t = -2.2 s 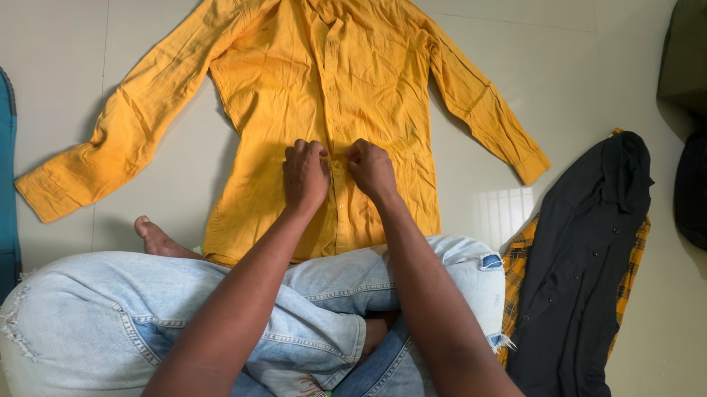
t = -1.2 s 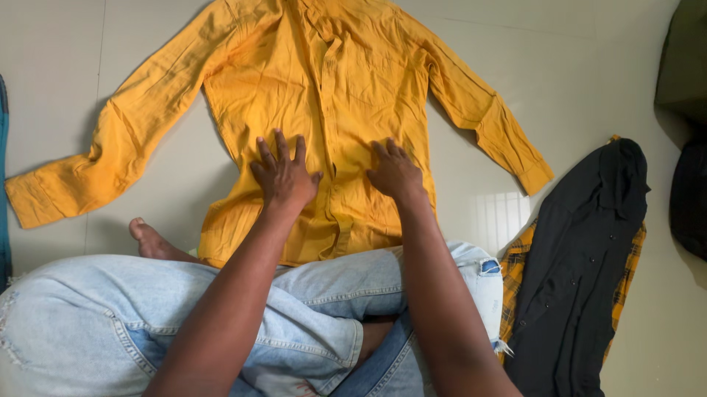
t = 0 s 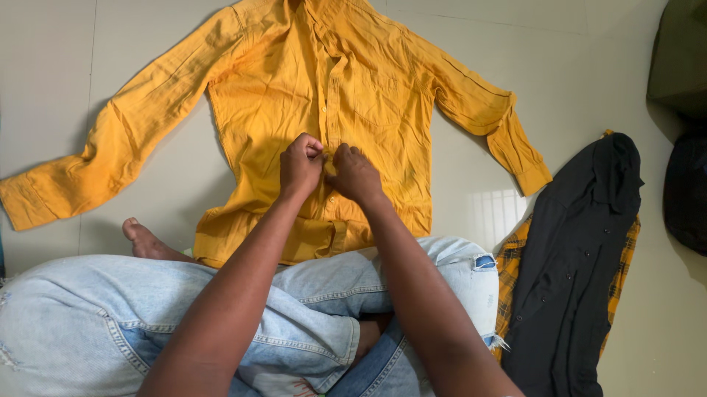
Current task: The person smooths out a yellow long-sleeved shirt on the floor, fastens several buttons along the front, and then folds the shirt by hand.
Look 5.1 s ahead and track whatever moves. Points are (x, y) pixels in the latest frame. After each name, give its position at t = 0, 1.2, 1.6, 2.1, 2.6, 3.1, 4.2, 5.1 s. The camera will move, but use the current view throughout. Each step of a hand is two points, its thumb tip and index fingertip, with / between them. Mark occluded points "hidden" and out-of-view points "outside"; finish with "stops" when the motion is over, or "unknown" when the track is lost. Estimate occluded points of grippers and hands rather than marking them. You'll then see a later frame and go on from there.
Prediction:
right hand: (328, 176)/(340, 159) (339, 150)/(337, 147) (337, 148)/(338, 150) (337, 145)/(337, 148) (335, 147)/(335, 150) stops

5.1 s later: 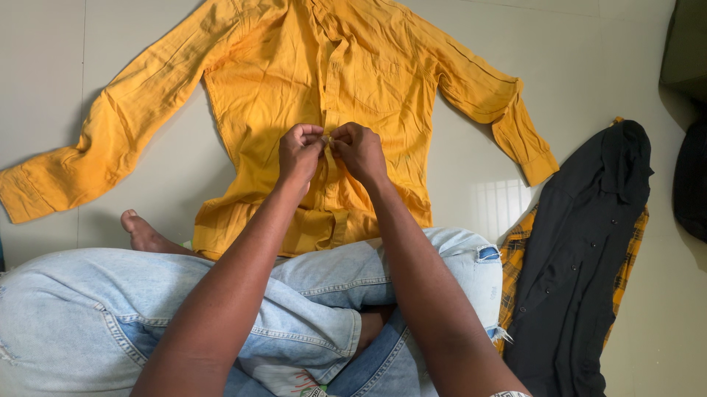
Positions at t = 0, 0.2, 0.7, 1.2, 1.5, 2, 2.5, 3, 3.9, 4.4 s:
yellow long-sleeved shirt: (325, 114) (324, 114) (322, 110) (321, 128) (324, 135) (324, 136) (316, 124) (311, 120) (328, 127) (329, 127)
left hand: (325, 137)/(321, 131) (323, 138)/(320, 131) (325, 149)/(295, 112) (309, 133)/(297, 126) (307, 157)/(312, 122) (327, 134)/(322, 136) (328, 147)/(324, 132) (332, 140)/(320, 129) (326, 132)/(323, 127) (324, 133)/(332, 106)
right hand: (335, 141)/(335, 137) (334, 142)/(335, 139) (351, 162)/(360, 132) (350, 144)/(359, 132) (352, 165)/(362, 147) (353, 124)/(359, 125) (327, 67)/(331, 53) (383, 4)/(381, 16) (347, 132)/(349, 123) (349, 121)/(346, 120)

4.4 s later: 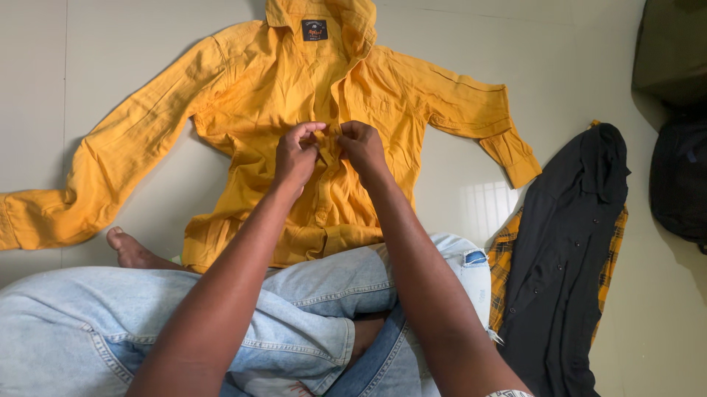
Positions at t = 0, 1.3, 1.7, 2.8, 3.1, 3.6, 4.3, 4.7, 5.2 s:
left hand: (313, 150)/(321, 123) (318, 133)/(315, 125) (322, 135)/(319, 125) (317, 135)/(318, 126) stops
right hand: (338, 137)/(335, 135) (335, 127)/(335, 130) (330, 132)/(330, 133) (326, 134)/(329, 134) (325, 133)/(329, 134) (327, 132)/(328, 132) (326, 131)/(325, 130) (321, 137)/(325, 135) (327, 133)/(326, 135)

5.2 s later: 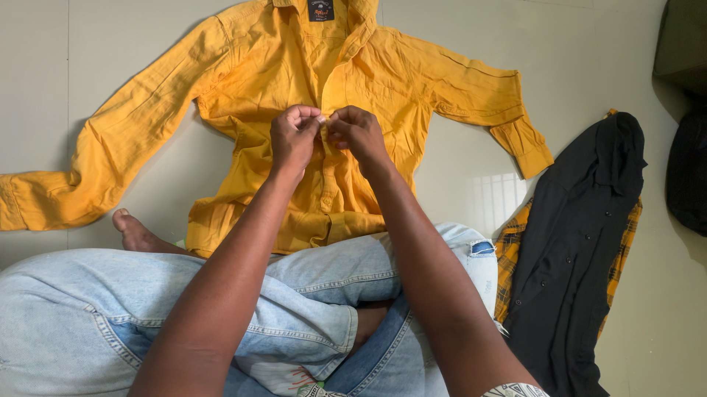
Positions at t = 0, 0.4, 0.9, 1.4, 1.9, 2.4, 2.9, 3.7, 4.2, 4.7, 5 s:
yellow long-sleeved shirt: (321, 128) (325, 132) (325, 158) (323, 153) (323, 154) (326, 152) (326, 149) stops
left hand: (319, 118)/(319, 115) (311, 139)/(303, 112) (302, 163)/(304, 164) (316, 126)/(315, 124) (308, 123)/(308, 120) (316, 126)/(317, 118) (318, 121)/(312, 110) (325, 118)/(323, 112) (316, 112)/(307, 110) (322, 122)/(320, 111) (321, 120)/(320, 113)
right hand: (333, 121)/(331, 123) (343, 135)/(355, 109) (355, 171)/(354, 171) (328, 139)/(333, 129) (338, 139)/(346, 136) (342, 131)/(348, 133) (342, 122)/(335, 115) (332, 120)/(335, 122) (344, 116)/(348, 98) (345, 106)/(349, 107) (332, 115)/(335, 111)

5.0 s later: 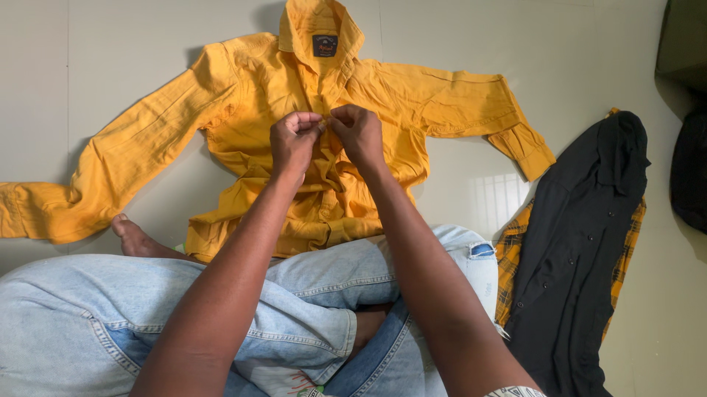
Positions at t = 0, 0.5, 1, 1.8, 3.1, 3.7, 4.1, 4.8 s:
left hand: (321, 124)/(319, 117) (321, 125)/(320, 117) (320, 126)/(320, 118) (320, 123)/(319, 117) (308, 128)/(304, 118) (293, 138)/(288, 133) (320, 117)/(312, 120) (317, 96)/(309, 92)
right hand: (331, 119)/(335, 115) (331, 122)/(336, 121) (331, 124)/(331, 121) (330, 124)/(329, 116) (332, 134)/(337, 120) (357, 153)/(361, 148) (335, 118)/(342, 121) (346, 101)/(347, 104)

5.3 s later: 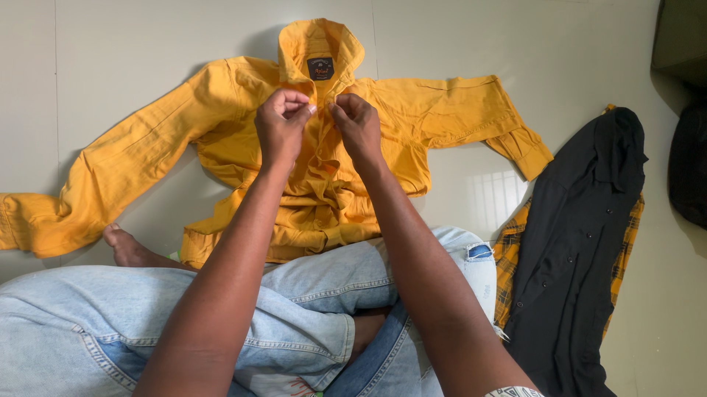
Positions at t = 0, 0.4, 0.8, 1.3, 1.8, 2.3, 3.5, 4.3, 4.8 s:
yellow long-sleeved shirt: (317, 161) (317, 159) (318, 160) (316, 160) (316, 162) (317, 162) (315, 161) (289, 115) (262, 108)
left hand: (312, 104)/(305, 100) (318, 107)/(315, 106) (317, 110)/(317, 105) (316, 112)/(316, 106) (315, 111)/(315, 106) (315, 113)/(314, 108) (312, 111)/(308, 103) (230, 76)/(194, 47) (174, 152)/(152, 133)
right hand: (332, 105)/(332, 108) (326, 111)/(331, 111) (327, 110)/(330, 107) (327, 110)/(332, 109) (325, 109)/(325, 111) (326, 111)/(325, 116) (327, 114)/(324, 116) (331, 184)/(334, 165) (335, 198)/(337, 161)

